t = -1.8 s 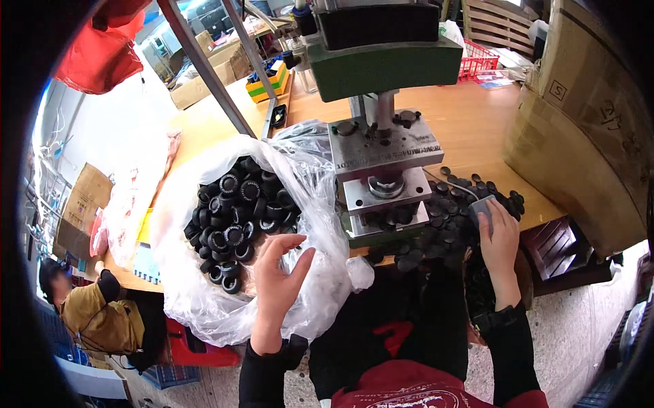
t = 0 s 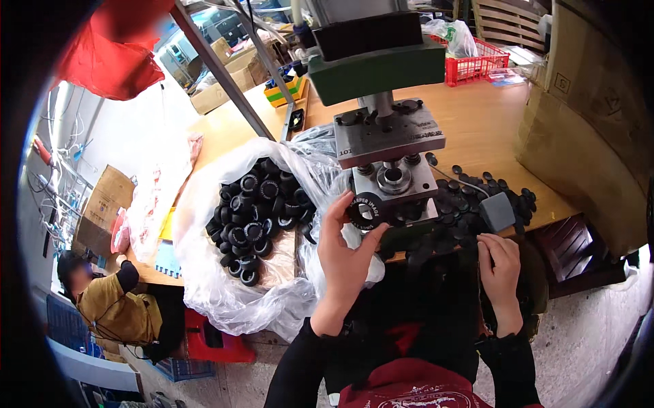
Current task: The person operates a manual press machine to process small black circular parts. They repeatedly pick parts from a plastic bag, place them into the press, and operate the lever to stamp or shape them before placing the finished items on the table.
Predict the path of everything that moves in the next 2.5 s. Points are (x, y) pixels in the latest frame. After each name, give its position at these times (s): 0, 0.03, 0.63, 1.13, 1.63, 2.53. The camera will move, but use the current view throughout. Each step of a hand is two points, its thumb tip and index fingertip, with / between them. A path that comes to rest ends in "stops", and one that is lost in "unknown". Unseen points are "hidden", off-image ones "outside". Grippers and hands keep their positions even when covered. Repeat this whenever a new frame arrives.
black ring-shaped cap: (366, 211) (365, 212) (368, 234) (395, 251) (406, 249) (389, 174)
left hand: (380, 228)/(348, 194) (379, 229)/(346, 195) (342, 231)/(371, 215) (366, 244)/(387, 227) (413, 285)/(383, 227) (401, 184)/(384, 164)
right hand: (482, 245)/(483, 238) (479, 245)/(480, 238) (462, 249)/(462, 242) (409, 276)/(422, 223) (403, 272)/(415, 229) (485, 254)/(489, 235)

